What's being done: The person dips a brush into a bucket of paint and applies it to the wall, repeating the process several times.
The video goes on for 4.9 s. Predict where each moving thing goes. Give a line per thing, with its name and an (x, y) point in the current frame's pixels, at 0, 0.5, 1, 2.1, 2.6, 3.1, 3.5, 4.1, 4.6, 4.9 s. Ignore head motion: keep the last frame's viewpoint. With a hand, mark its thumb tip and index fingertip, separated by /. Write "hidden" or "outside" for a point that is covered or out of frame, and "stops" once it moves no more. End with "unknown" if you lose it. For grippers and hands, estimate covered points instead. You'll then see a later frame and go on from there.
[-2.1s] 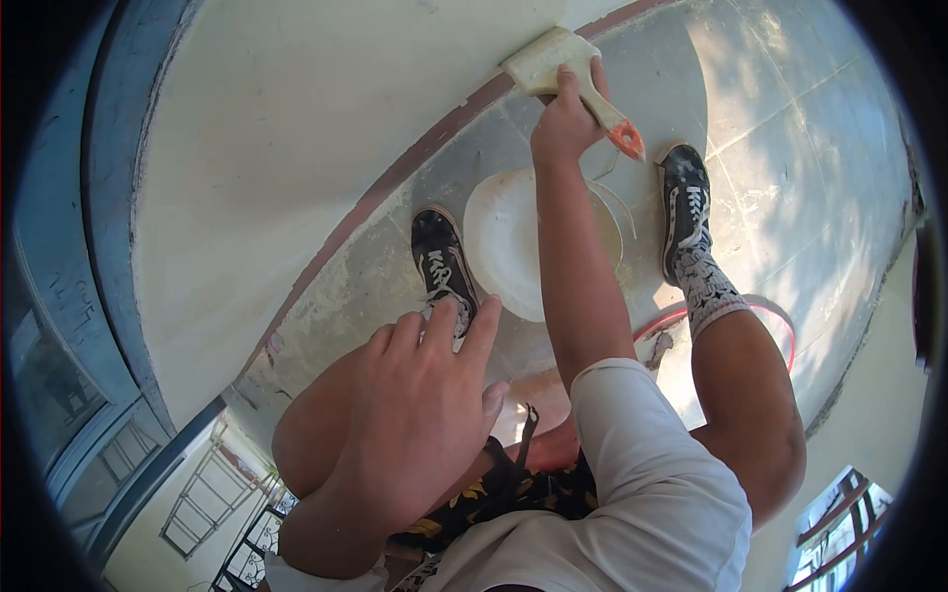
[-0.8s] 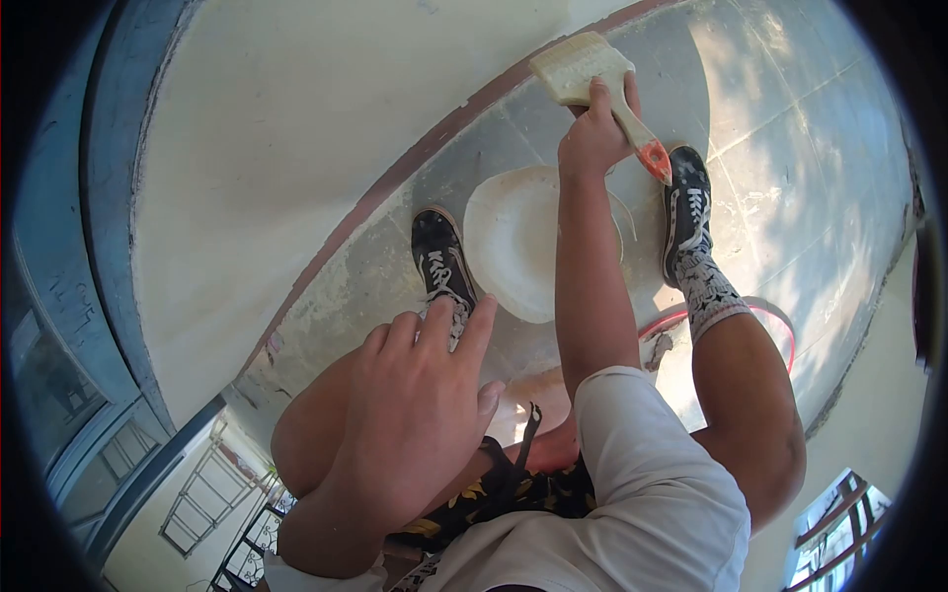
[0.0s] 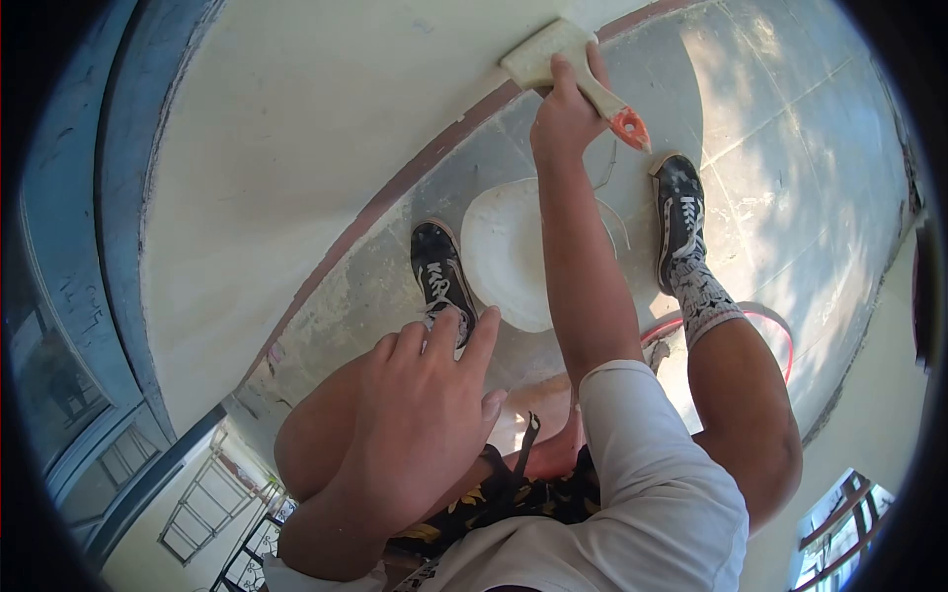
wide paintbrush with orange-tipped handle: (570, 70) (610, 88) (609, 69) (545, 269) (536, 266) (536, 262) (543, 264) (551, 293) (558, 304) (638, 265)
left hand: (489, 397)/(486, 318) (490, 390)/(484, 310) (492, 391)/(488, 311) (388, 360)/(362, 292) (352, 380)/(348, 349) (362, 380)/(355, 346) (365, 372)/(356, 336) (395, 370)/(364, 299) (408, 329)/(386, 273) (421, 331)/(382, 246)
right hand: (562, 59)/(596, 46) (609, 83)/(635, 74) (610, 66)/(636, 58) (532, 271)/(533, 242) (529, 267)/(530, 240) (528, 268)/(527, 242) (531, 273)/(532, 245) (541, 294)/(544, 272) (551, 305)/(551, 282) (643, 266)/(663, 236)

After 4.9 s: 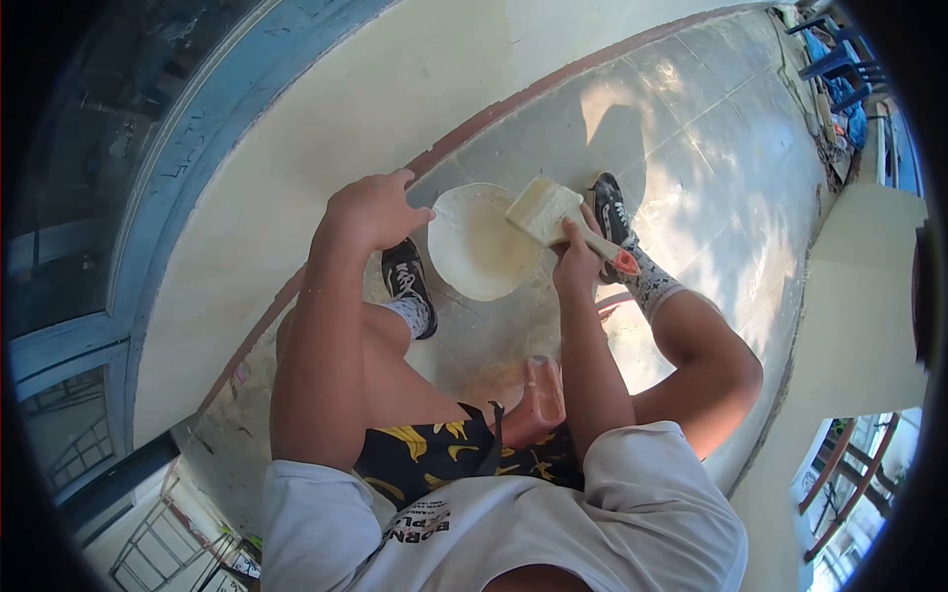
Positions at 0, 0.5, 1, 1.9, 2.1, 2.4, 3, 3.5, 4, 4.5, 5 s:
wide paintbrush with orange-tipped handle: (563, 222) (551, 107) (560, 104) (545, 111) (541, 103) (558, 106) (548, 96) (551, 107) (562, 103) (550, 98) (560, 106)
left hand: (428, 220)/(403, 181) (497, 270)/(493, 209) (512, 277)/(507, 221) unknown
right hand: (565, 218)/(578, 203) (551, 99)/(568, 92) (564, 97)/(579, 92) (547, 104)/(562, 101) (540, 95)/(557, 91) (561, 100)/(575, 96) (546, 88)/(562, 84) (550, 100)/(565, 97) (563, 96)/(576, 92) (548, 90)/(564, 87) (560, 98)/(575, 96)

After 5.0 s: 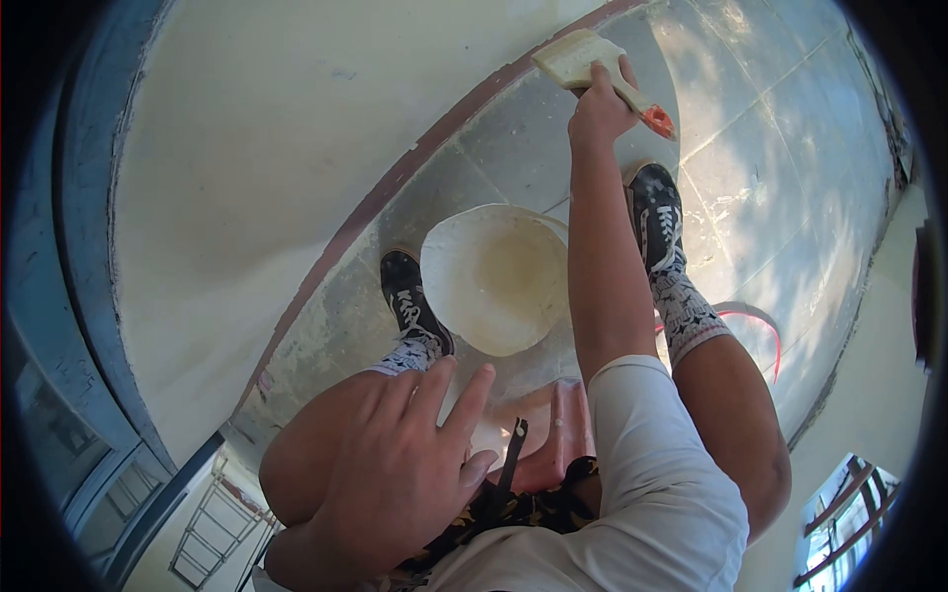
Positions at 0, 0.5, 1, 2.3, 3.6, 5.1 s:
wide paintbrush with orange-tipped handle: (597, 73) (634, 28) (633, 24) outside outside outside
left hand: (483, 459)/(482, 374) (488, 459)/(486, 375) (473, 438)/(463, 363) (449, 419)/(430, 346) (453, 414)/(434, 342) (449, 400)/(430, 327)
right hand: (596, 61)/(620, 56) (639, 21)/(666, 10) (644, 18)/(673, 12) outside outside unknown

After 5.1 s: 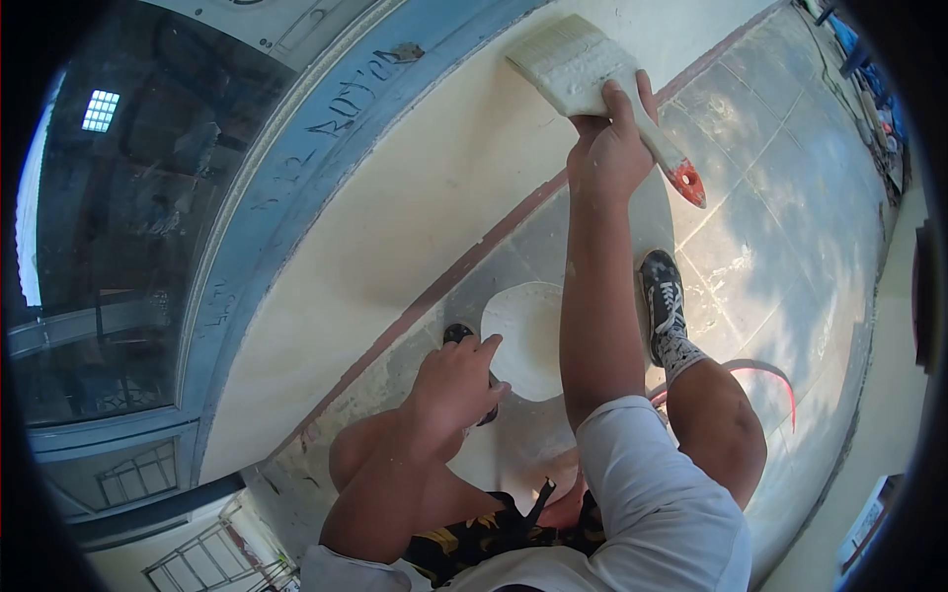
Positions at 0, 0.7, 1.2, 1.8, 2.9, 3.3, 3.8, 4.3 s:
wide paintbrush with orange-tipped handle: (600, 89) (590, 76) (598, 79) (645, 202) (534, 347) (536, 346) (544, 347) (571, 362)
left hand: (503, 390)/(494, 340) (504, 389)/(495, 339) (504, 386)/(494, 337) (467, 393)/(452, 345) (422, 391)/(410, 361) (429, 389)/(420, 364) (432, 384)/(422, 352) (435, 380)/(419, 345)
right hand: (608, 82)/(630, 69) (604, 75)/(625, 61) (609, 74)/(631, 61) (651, 203)/(671, 173) (531, 347)/(531, 326) (532, 345)/(532, 325) (536, 351)/(538, 326) (569, 363)/(577, 338)

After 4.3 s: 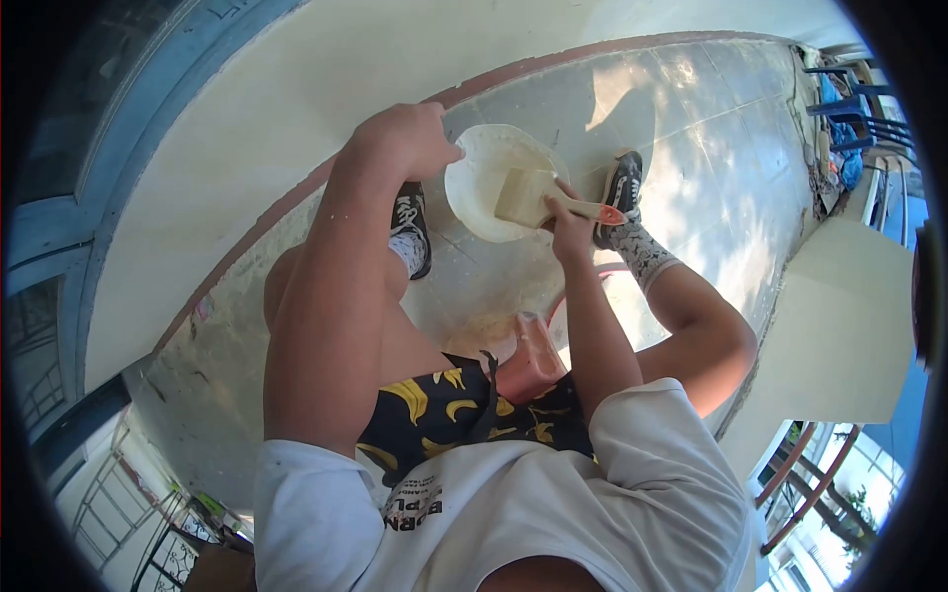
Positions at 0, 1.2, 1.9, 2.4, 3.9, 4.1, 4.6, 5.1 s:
wide paintbrush with orange-tipped handle: (547, 200) (628, 45) (645, 51) (624, 55) (619, 49) (633, 60) (634, 63) (631, 69)
left hand: (450, 152)/(428, 123) (536, 154)/(529, 113) (540, 163)/(531, 125) (541, 167)/(533, 131) (538, 170)/(531, 133) (533, 166)/(527, 130) stops
right hand: (548, 198)/(554, 180) (632, 39)/(642, 37) (650, 49)/(657, 46) (632, 50)/(639, 50) (620, 44)/(630, 44) (638, 57)/(646, 57) (638, 61)/(646, 61) (634, 65)/(642, 64)

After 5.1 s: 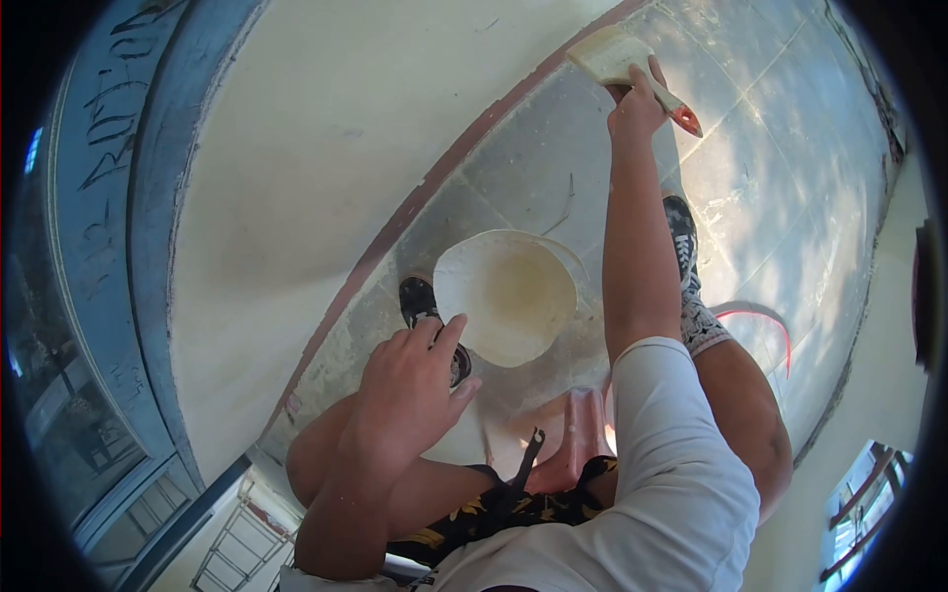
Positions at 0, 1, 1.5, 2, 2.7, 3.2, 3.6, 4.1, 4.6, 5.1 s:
wide paintbrush with orange-tipped handle: (630, 70) (607, 68) (625, 65) (616, 55) (617, 61) (640, 33) outside (785, 408) (846, 263) hidden
small red plastic stool: (563, 440) (563, 440) (563, 440) (563, 440) (563, 440) (563, 440) (563, 440) (563, 440) (576, 442) (626, 408)
left hand: (469, 382)/(456, 320) (478, 382)/(462, 321) (475, 382)/(462, 318) (480, 384)/(468, 321) (475, 381)/(464, 319) (472, 383)/(460, 322) (439, 397)/(416, 344) (531, 487)/(508, 455) (584, 437)/(572, 451) (637, 394)/(618, 400)
right hand: (630, 64)/(643, 54) (611, 62)/(624, 53) (630, 61)/(643, 50) (622, 52)/(637, 41) (619, 55)/(631, 44) (651, 32)/(664, 14) outside (805, 478)/(874, 312) unknown

